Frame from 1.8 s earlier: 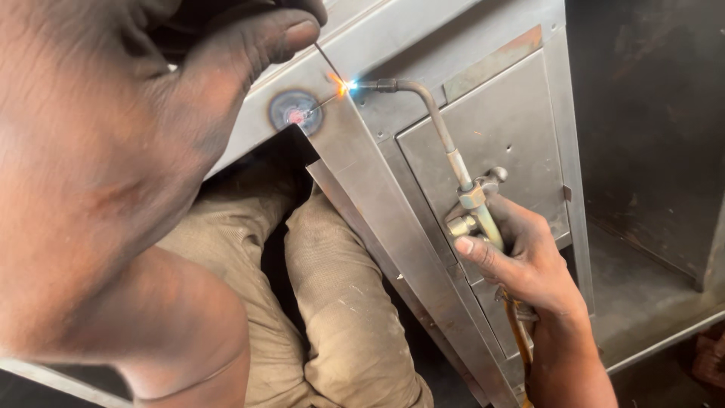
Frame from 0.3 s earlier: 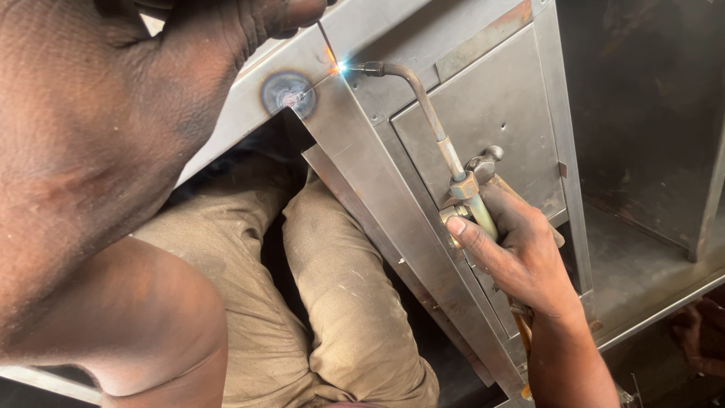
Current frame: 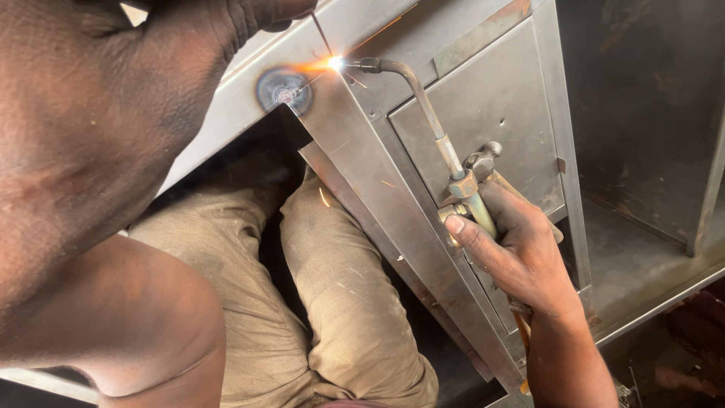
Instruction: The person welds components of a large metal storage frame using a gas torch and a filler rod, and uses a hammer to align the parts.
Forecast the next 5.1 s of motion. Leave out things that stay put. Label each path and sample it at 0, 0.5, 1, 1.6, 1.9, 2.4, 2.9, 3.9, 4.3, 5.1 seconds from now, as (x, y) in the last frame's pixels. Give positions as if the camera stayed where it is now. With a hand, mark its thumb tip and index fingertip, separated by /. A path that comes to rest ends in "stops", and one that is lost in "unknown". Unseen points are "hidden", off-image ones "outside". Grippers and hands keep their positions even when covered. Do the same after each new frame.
gas welding torch: (462, 185) (460, 187) (462, 186) (461, 184) (460, 183) (457, 177) (456, 175) stops
thin copper-colored filler rod: (321, 32) (319, 34) (323, 33) (322, 39) (172, 90) (170, 157) (159, 152) (167, 156) stops
left hand: (234, 117)/(233, 100) (229, 121)/(226, 101) (221, 124)/(221, 103) (208, 115)/(208, 92) (207, 116)/(208, 89) (196, 143)/(181, 139) (179, 138)/(168, 134) (189, 142)/(178, 131) stops
right hand: (447, 223)/(453, 216) (444, 224)/(448, 216) (446, 223)/(449, 213) (445, 218)/(450, 205) (446, 217)/(450, 208) (443, 211)/(446, 201) (443, 210)/(454, 209) (438, 209)/(445, 201) stops

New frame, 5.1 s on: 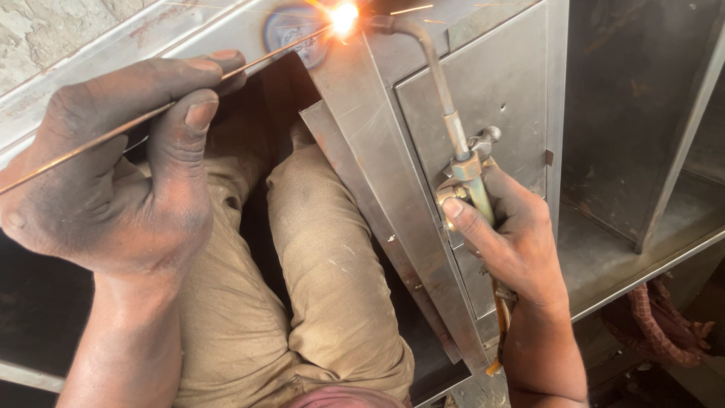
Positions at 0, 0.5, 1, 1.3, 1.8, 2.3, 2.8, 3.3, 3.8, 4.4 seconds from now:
thin copper-colored filler rod: (164, 109) (163, 108) (161, 114) (160, 112) (156, 109) (157, 106) (150, 106) (147, 110) (140, 109) (138, 122)

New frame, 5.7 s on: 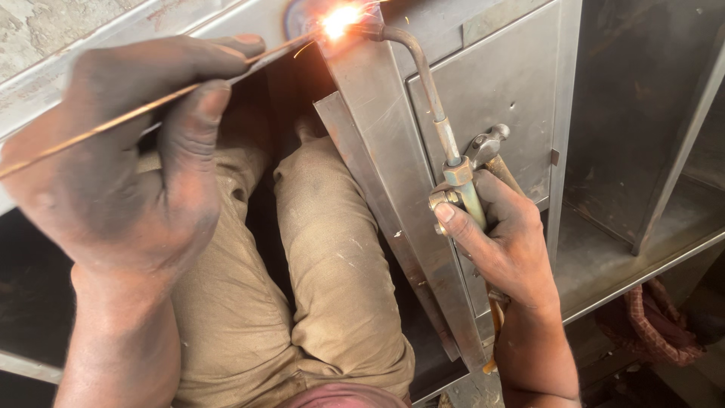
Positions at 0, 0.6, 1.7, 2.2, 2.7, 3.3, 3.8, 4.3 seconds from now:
gas welding torch: (458, 172) (460, 167) (493, 121) (483, 115) (478, 120) (469, 116) (475, 108) (472, 104)
thin copper-colored filler rod: (156, 103) (120, 49) hidden hidden outside outside outside outside
left hand: (227, 104)/(225, 85) (217, 96)/(209, 78) outside outside outside outside outside outside
right hand: (438, 207)/(447, 206) (444, 200)/(450, 195) (465, 150)/(462, 156) (464, 143)/(460, 149) (459, 149)/(456, 155) (452, 147)/(451, 153) (460, 137)/(454, 143) (458, 134)/(453, 142)

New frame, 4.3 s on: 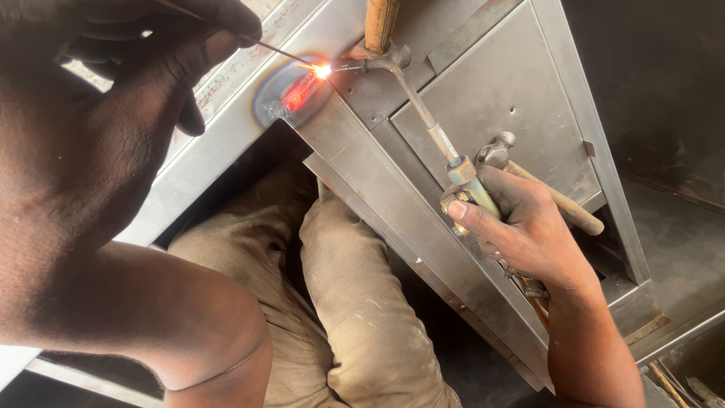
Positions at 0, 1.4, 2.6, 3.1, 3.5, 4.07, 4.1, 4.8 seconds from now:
thin copper-colored filler rod: (232, 33) (196, 32) (226, 40) (239, 32) (245, 27) (239, 30) (240, 29) (233, 30)
left hand: (262, 150)/(226, 59) (279, 207)/(227, 31) (284, 185)/(272, 31) (273, 105)/(274, 44) (276, 110)/(270, 32) (273, 134)/(261, 26) (277, 154)/(265, 26) (278, 178)/(237, 41)

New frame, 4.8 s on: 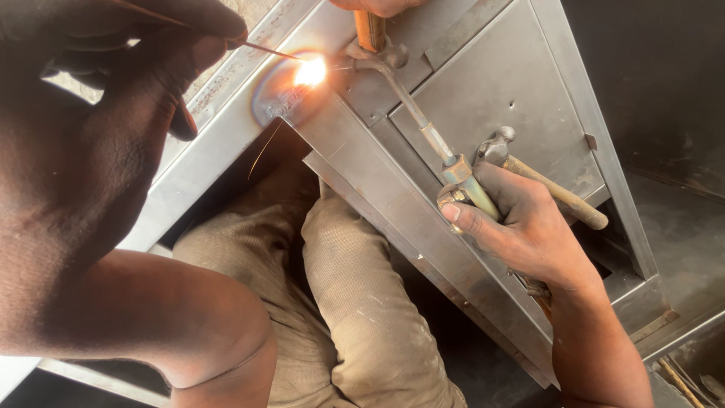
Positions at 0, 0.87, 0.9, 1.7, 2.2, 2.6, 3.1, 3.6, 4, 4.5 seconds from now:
gas welding torch: (458, 170) (462, 169) (462, 170) (468, 167) (440, 214) outside outside outside outside outside
thin copper-colored filler rod: (210, 33) (243, 46) (244, 46) (225, 28) (197, 276) (187, 362) outside outside (0, 392) (20, 401)
ball-peen hammer with pale wooden handle: (542, 182) (542, 182) (542, 182) (542, 182) (542, 182) (542, 182) (454, 150) (194, 96) (215, 107) (200, 107)
left hand: (265, 195)/(216, 45) (251, 187)/(211, 62) (250, 187)/(212, 62) (231, 176)/(213, 78) (210, 282)/(197, 230) (265, 301)/(266, 267) outside/(3, 343) outside outside outside
right hand: (444, 212)/(450, 207) (450, 207)/(459, 209) (451, 208)/(459, 210) (457, 206)/(466, 207) (423, 272)/(427, 224) outside (458, 176)/(482, 150) (301, 141)/(180, 101) (312, 157)/(199, 153) (295, 132)/(183, 92)

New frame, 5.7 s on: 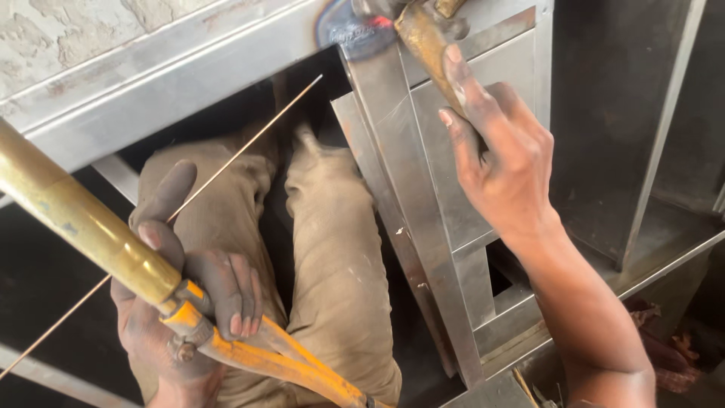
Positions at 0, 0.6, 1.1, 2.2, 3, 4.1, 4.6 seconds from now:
gas welding torch: (74, 213) (82, 214) (81, 215) (110, 250) (105, 245) (102, 206) (252, 340)
thin copper-colored filler rod: (170, 218) (174, 214) (173, 210) (195, 194) (188, 197) (205, 233) (314, 265)
ball-peen hammer with pale wooden handle: (436, 59) (431, 87) (432, 77) (473, 50) (473, 38) (502, 108) (545, 300)
left hand: (151, 254)/(185, 174) (152, 247)/(188, 172) (148, 254)/(186, 173) (152, 262)/(178, 173) (164, 274)/(184, 178) (192, 299)/(244, 283) (266, 374)/(287, 386)
right hand: (450, 107)/(456, 65) (451, 121)/(454, 86) (452, 125)/(449, 86) (484, 106)/(509, 56) (479, 93)/(499, 45) (479, 166)/(498, 124) (497, 309)/(512, 273)

